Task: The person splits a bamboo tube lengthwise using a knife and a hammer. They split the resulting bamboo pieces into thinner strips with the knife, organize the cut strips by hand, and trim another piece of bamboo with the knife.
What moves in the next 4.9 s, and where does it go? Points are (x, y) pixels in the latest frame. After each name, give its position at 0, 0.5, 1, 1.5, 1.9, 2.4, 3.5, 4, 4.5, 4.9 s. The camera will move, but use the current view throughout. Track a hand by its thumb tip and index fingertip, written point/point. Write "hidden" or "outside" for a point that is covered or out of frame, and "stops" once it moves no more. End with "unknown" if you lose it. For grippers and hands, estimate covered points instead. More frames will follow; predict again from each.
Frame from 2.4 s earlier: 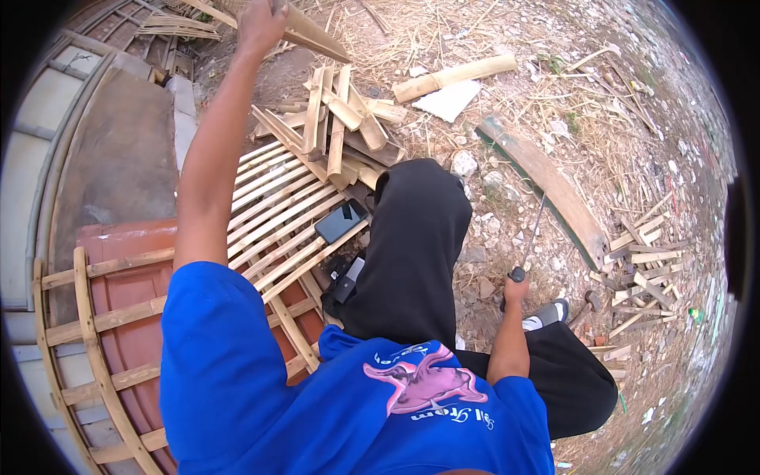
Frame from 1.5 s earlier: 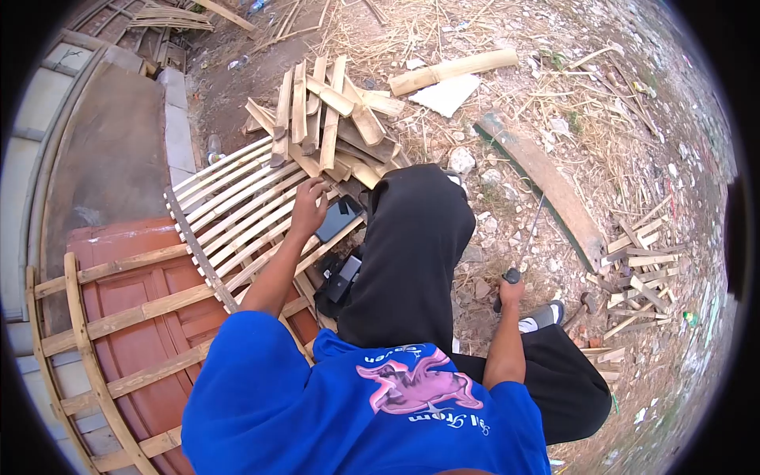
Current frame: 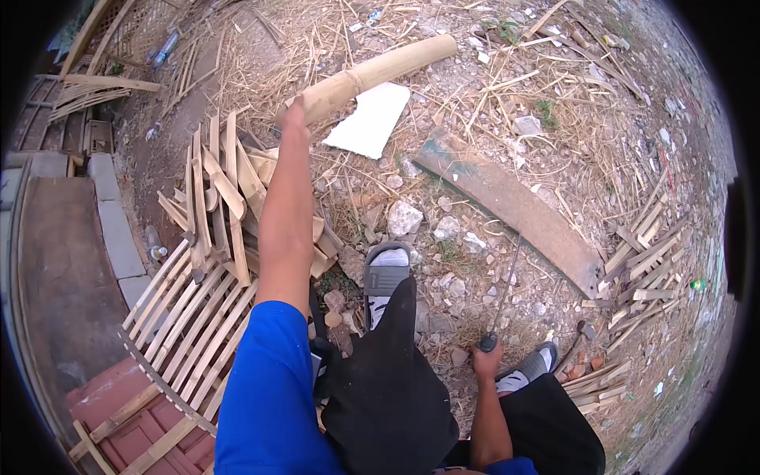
long knife with black handle: (499, 315) (549, 320) hidden outside (603, 470) (620, 462) (620, 450) (624, 446) (622, 440) (620, 439)
long wide bamboo half-tube: (368, 74) hidden (567, 461) (581, 451) (596, 468) (643, 441) (643, 422) (644, 413) (643, 414) (639, 420)
right hand: (472, 345)/(485, 337) (520, 354)/(532, 345) outside outside outside/(564, 472) outside/(581, 472) (560, 474)/(580, 458) (567, 471)/(587, 452) (561, 464)/(580, 449) (562, 463)/(581, 446)

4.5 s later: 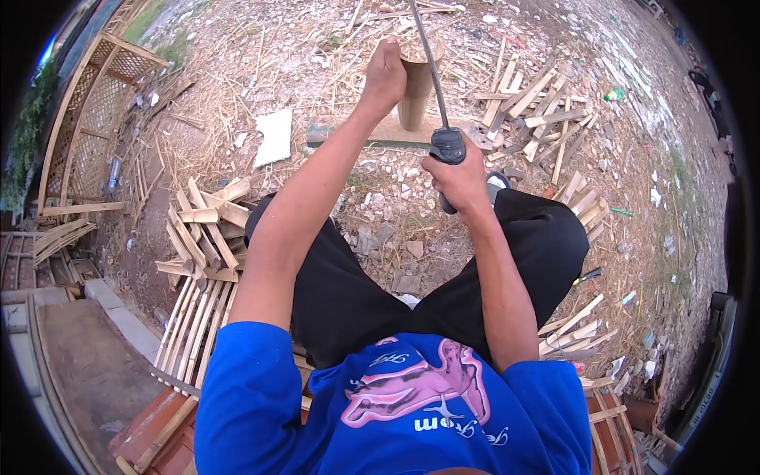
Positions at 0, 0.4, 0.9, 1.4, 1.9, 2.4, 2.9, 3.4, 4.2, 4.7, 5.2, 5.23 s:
long knife with black handle: (443, 112) (442, 113) (450, 103) (434, 103) (441, 107) (434, 106) (438, 105) (451, 104) (438, 95) (451, 83) (440, 92) (436, 91)
long wide bamboo half-tube: (417, 87) (416, 89) (422, 81) (416, 86) (420, 84) (417, 82) (420, 84) (420, 78) (420, 82) (422, 71) (418, 77) (414, 76)
left hand: (390, 39)/(401, 56) (392, 40)/(400, 57) (393, 23)/(394, 33) (386, 33)/(399, 44) (393, 35)/(403, 47) (388, 34)/(406, 44) (408, 36)/(409, 44) (393, 27)/(397, 40) (393, 22)/(390, 28) (405, 6)/(393, 4) (381, 14)/(378, 10) (383, 12)/(381, 8)
right hand: (424, 160)/(434, 147) (425, 160)/(434, 147) (425, 150)/(435, 140) (415, 149)/(423, 136) (424, 149)/(432, 139) (415, 149)/(424, 137) (418, 149)/(427, 137) (430, 147)/(438, 138) (415, 136)/(426, 126) (420, 126)/(433, 118) (418, 129)/(427, 121) (416, 129)/(426, 120)

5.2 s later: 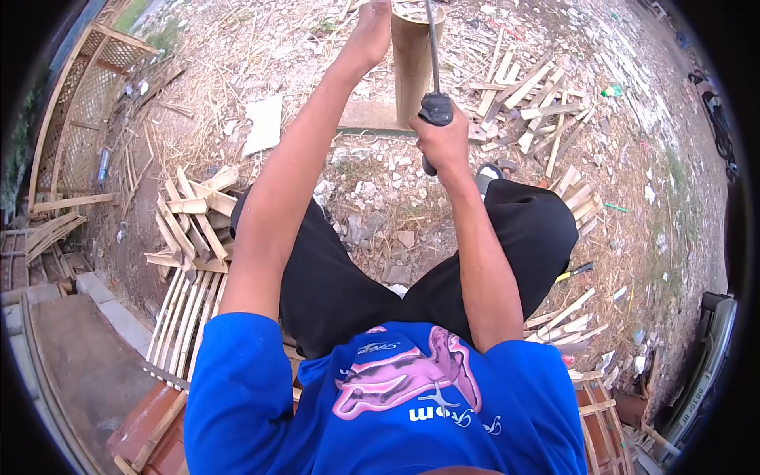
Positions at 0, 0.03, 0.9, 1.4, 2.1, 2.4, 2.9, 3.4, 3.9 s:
long knife with black handle: (436, 81) (432, 80) (416, 81) (437, 75) (425, 82) (423, 78) (482, 32) (556, 2) (403, 66)
long wide bamboo half-tube: (413, 65) (410, 64) (396, 60) (413, 41) (396, 68) (396, 62) (402, 20) outside (367, 57)
left hand: outside outside (385, 9)/(371, 15) outside (400, 14)/(393, 26) (404, 12)/(394, 21) outside/(307, 1) (239, 9)/(256, 15) (230, 17)/(241, 13)
right hand: (412, 118)/(422, 110) (410, 118)/(421, 109) (395, 120)/(404, 112) (404, 114)/(417, 105) (401, 119)/(411, 110) (398, 111)/(419, 102) (447, 76)/(466, 62) (520, 39)/(530, 36) (393, 98)/(407, 84)

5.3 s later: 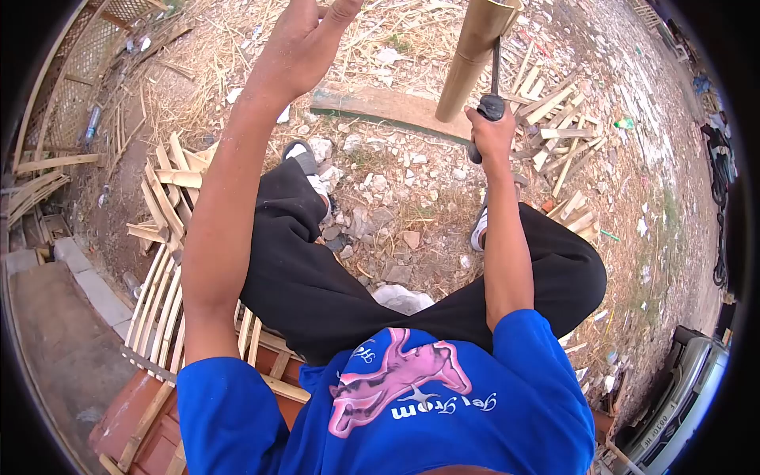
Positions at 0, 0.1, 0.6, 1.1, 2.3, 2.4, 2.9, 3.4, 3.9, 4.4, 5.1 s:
long knife with black handle: (495, 85) (500, 80) (659, 92) (470, 91) (542, 58) (575, 59) (445, 75) (535, 47) (464, 73) (469, 56) (466, 97)
long wide bamboo half-tube: (473, 53) (475, 52) (518, 2) (452, 53) (467, 23) (465, 33) (418, 47) (448, 20) (443, 41) (440, 30) (455, 54)
left hand: outside outside outside outside (354, 15)/outside (353, 15)/outside (338, 22)/outside (332, 23)/outside (351, 30)/outside (354, 29)/outside (375, 37)/(357, 0)
right hand: (468, 108)/(484, 105) (474, 103)/(490, 100) (614, 93)/(616, 83) (451, 124)/(465, 120) (504, 86)/(523, 86) (536, 90)/(554, 90) (431, 107)/(443, 98) (489, 72)/(508, 68) (442, 102)/(451, 98) (441, 87)/(454, 81) (440, 120)/(448, 118)

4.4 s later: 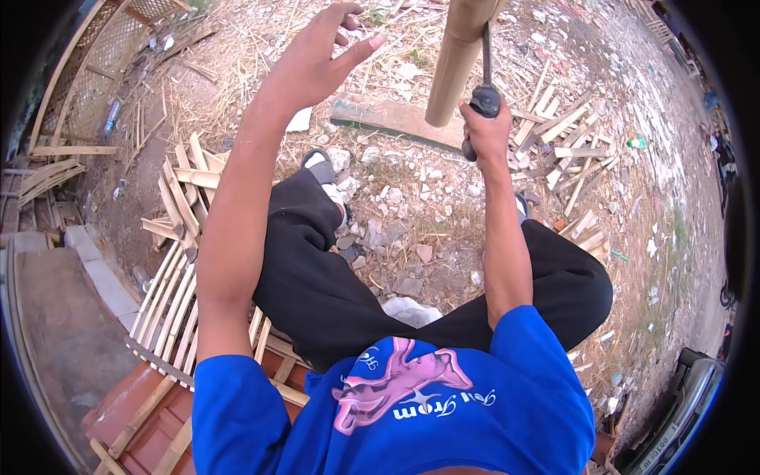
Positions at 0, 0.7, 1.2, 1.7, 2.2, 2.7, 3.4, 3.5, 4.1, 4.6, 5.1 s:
long knife with black handle: (487, 74) (483, 114) (451, 119) (461, 118) (463, 126) (468, 128) (476, 143) (473, 144) (468, 152) (476, 198) (481, 173)
long wide bamboo half-tube: (460, 47) (473, 72) (447, 87) (458, 80) (459, 92) (458, 95) (459, 102) (457, 104) (499, 105) (498, 149) (505, 125)
left hand: (380, 44)/(359, 14) (400, 53)/(383, 16) (471, 39)/(458, 8) (475, 28)/(466, 15) (481, 45)/(470, 27) (493, 44)/(487, 38) (488, 50)/(481, 46) (494, 56)/(488, 53) (509, 95)/(504, 79) (505, 167)/(516, 162) (519, 137)/(521, 98)
right hand: (459, 103)/(472, 98) (458, 136)/(465, 134) (437, 148)/(447, 136) (447, 139)/(458, 129) (447, 147)/(457, 140) (450, 158)/(456, 148) (459, 179)/(464, 171) (454, 180)/(461, 174) (441, 174)/(453, 172) (447, 223)/(457, 217) (446, 194)/(458, 189)

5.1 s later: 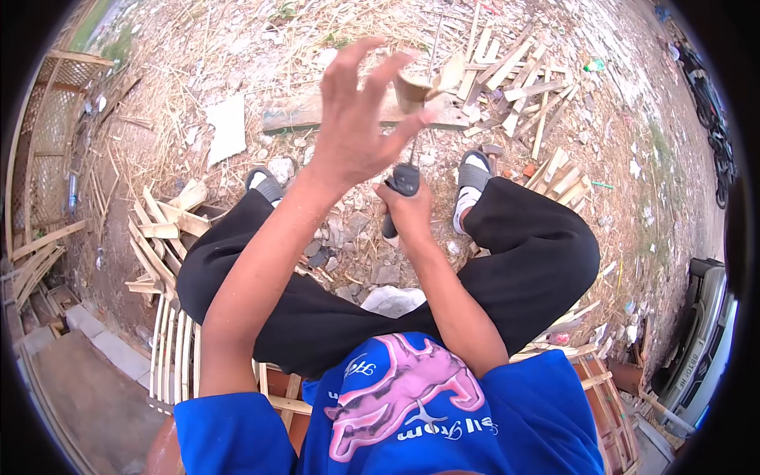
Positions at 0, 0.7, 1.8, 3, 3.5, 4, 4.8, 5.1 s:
long knife with black handle: (412, 152) (360, 66) (391, 61) (386, 67) (388, 65) (391, 65) (394, 74) (398, 78)
long wide bamboo half-tube: (425, 90) (404, 44) (429, 41) (422, 43) (422, 45) (422, 47) (425, 50) (429, 49)
hammer with wooden handle: (493, 158) (495, 168) (557, 37) (538, 15) (560, 11) (550, 17) (540, 32) (489, 45)
left hand: (426, 109)/(412, 62) (360, 114)/(335, 113) (355, 105)/(339, 86) (351, 112)/(333, 88) (355, 110)/(338, 90) (360, 113)/(342, 93) (369, 118)/(350, 101) (374, 122)/(353, 107)
right hand: (377, 187)/(391, 176) (499, 135)/(495, 138) (541, 32)/(543, 37) (523, 4)/(519, 21) outside (530, 9)/(524, 25) (531, 35)/(526, 51) (484, 46)/(495, 55)

